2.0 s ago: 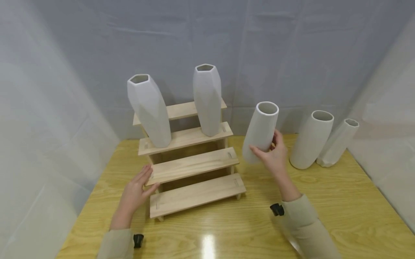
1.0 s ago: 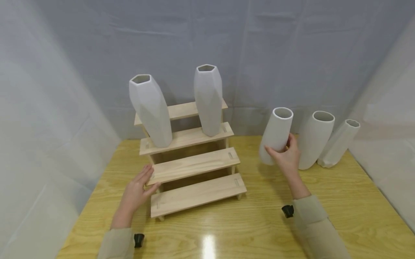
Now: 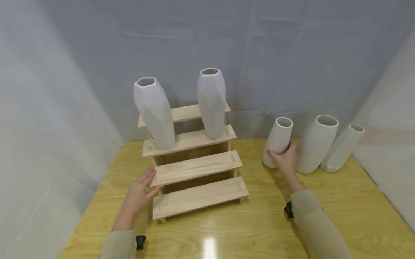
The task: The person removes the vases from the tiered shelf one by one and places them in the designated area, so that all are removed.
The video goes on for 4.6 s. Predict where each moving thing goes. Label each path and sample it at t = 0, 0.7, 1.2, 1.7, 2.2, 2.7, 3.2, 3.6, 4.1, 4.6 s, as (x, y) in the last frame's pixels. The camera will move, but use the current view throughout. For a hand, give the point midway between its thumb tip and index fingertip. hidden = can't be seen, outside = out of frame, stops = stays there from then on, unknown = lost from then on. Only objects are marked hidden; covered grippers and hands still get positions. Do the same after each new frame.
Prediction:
right hand: (271, 144) (271, 146) (272, 147) (272, 147) (274, 149) (278, 154) (271, 157) (261, 152) (247, 146) (236, 142)

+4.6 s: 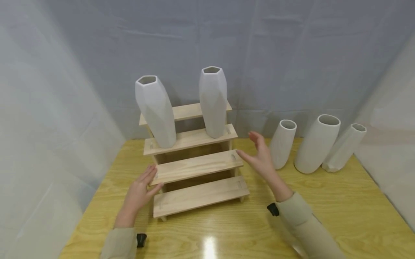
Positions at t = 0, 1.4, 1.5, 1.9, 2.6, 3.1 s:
right hand: (238, 141) (218, 119) (217, 116) (213, 110) stops

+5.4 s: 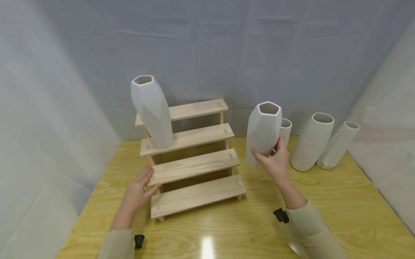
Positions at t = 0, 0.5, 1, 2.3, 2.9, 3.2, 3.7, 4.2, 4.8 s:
faceted white vase: (263, 134) (277, 140) (290, 148) (331, 158) (340, 161) stops
right hand: (255, 141) (267, 147) (281, 153) (319, 162) (329, 163) stops

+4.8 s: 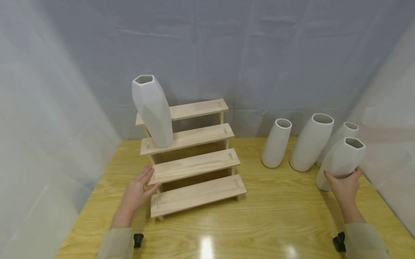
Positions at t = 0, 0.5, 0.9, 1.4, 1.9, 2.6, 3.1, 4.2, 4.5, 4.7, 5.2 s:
right hand: (330, 165) (331, 165) (332, 166) (345, 164) (328, 161) (297, 160) (275, 160) (227, 157) (219, 156) (214, 155) (204, 152)

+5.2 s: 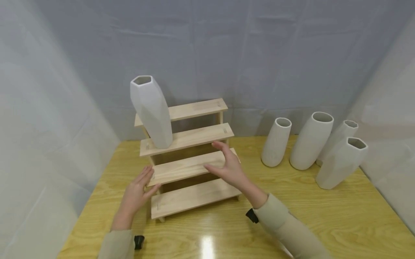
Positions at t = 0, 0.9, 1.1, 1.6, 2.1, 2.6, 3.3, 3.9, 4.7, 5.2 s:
faceted white vase: (152, 112) (152, 112) (152, 112) (152, 112) (152, 112) (152, 112) (152, 112) (157, 112) (176, 110) (200, 115)
right hand: (204, 152) (188, 141) (183, 137) (173, 127) (163, 120) (156, 117) (154, 118) (157, 118) (175, 117) (196, 121)

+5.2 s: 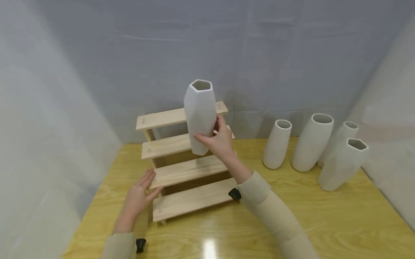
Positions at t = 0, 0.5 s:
faceted white vase: (200, 117) (220, 120)
right hand: (197, 124) (215, 128)

